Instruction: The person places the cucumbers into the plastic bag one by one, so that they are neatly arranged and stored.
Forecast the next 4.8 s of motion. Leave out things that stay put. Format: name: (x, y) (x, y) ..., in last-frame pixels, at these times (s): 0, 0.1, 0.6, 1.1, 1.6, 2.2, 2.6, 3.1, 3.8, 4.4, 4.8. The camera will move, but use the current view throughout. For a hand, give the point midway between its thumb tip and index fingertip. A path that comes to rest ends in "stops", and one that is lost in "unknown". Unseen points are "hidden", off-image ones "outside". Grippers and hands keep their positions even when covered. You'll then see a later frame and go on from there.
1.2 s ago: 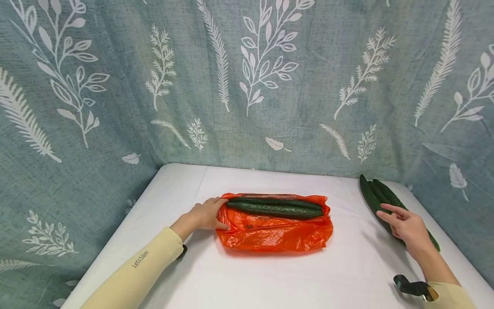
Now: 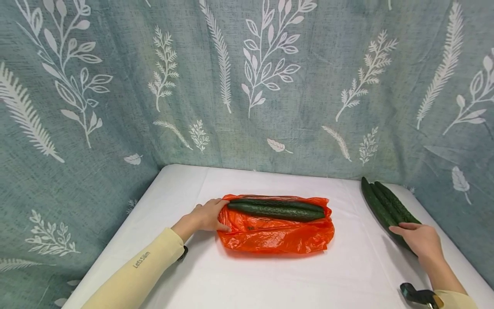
long green cucumber: (381, 215) (381, 215) (379, 215) (374, 214) (375, 214) (370, 212) (363, 213) stops
right hand: (396, 223) (396, 225) (394, 228) (383, 222) (380, 224) (375, 221) (368, 217) (370, 216) stops

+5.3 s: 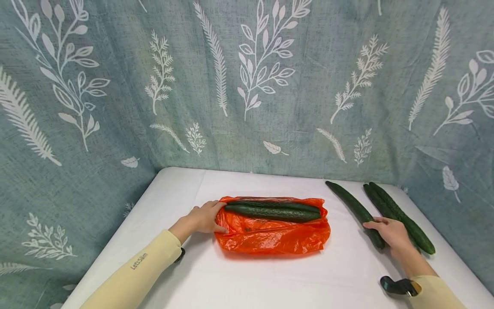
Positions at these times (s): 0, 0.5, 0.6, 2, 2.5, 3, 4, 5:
long green cucumber: (360, 211) (361, 211) (361, 210) (356, 199) (348, 197) (333, 197) (301, 204) (279, 213)
right hand: (372, 217) (372, 216) (372, 216) (370, 206) (362, 204) (350, 202) (324, 207) (298, 212)

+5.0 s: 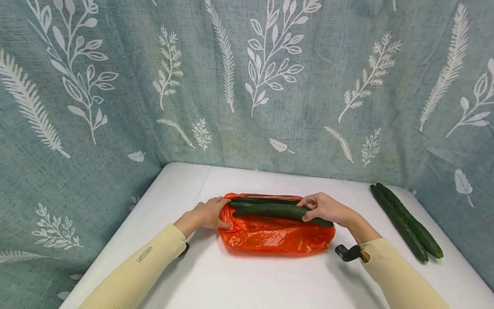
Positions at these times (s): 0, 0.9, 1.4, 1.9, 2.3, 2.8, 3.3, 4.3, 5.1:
long green cucumber: (284, 211) (276, 212) (276, 220) (276, 221) (276, 221) (275, 220) stops
right hand: (304, 211) (295, 215) (295, 222) (302, 226) (307, 229) (314, 230) (318, 226) (319, 226) (320, 211)

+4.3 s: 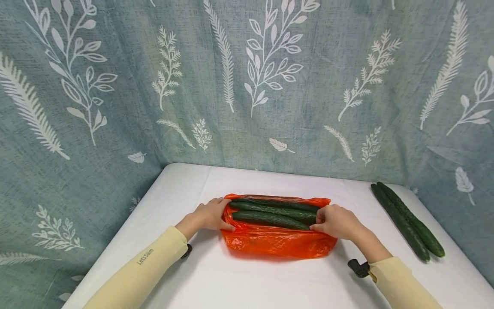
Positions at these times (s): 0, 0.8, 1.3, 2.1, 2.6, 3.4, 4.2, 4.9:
right hand: (319, 226) (320, 210) (325, 206) (342, 200) (365, 202) (402, 211) (416, 227) (412, 237)

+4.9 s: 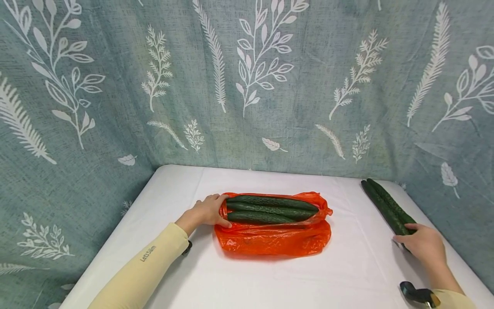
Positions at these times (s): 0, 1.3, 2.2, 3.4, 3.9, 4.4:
long green cucumber: (391, 217) (379, 217) (380, 217) hidden (375, 202) (362, 195)
right hand: (402, 231) (390, 224) (391, 226) unknown

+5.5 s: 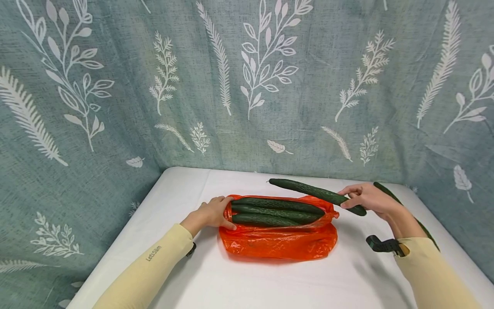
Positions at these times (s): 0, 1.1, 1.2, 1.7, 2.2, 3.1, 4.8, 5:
long green cucumber: (319, 193) (280, 199) (279, 200) (278, 205) stops
right hand: (341, 198) (306, 198) (305, 199) (302, 204) (302, 203) (340, 193) (417, 209) (420, 210)

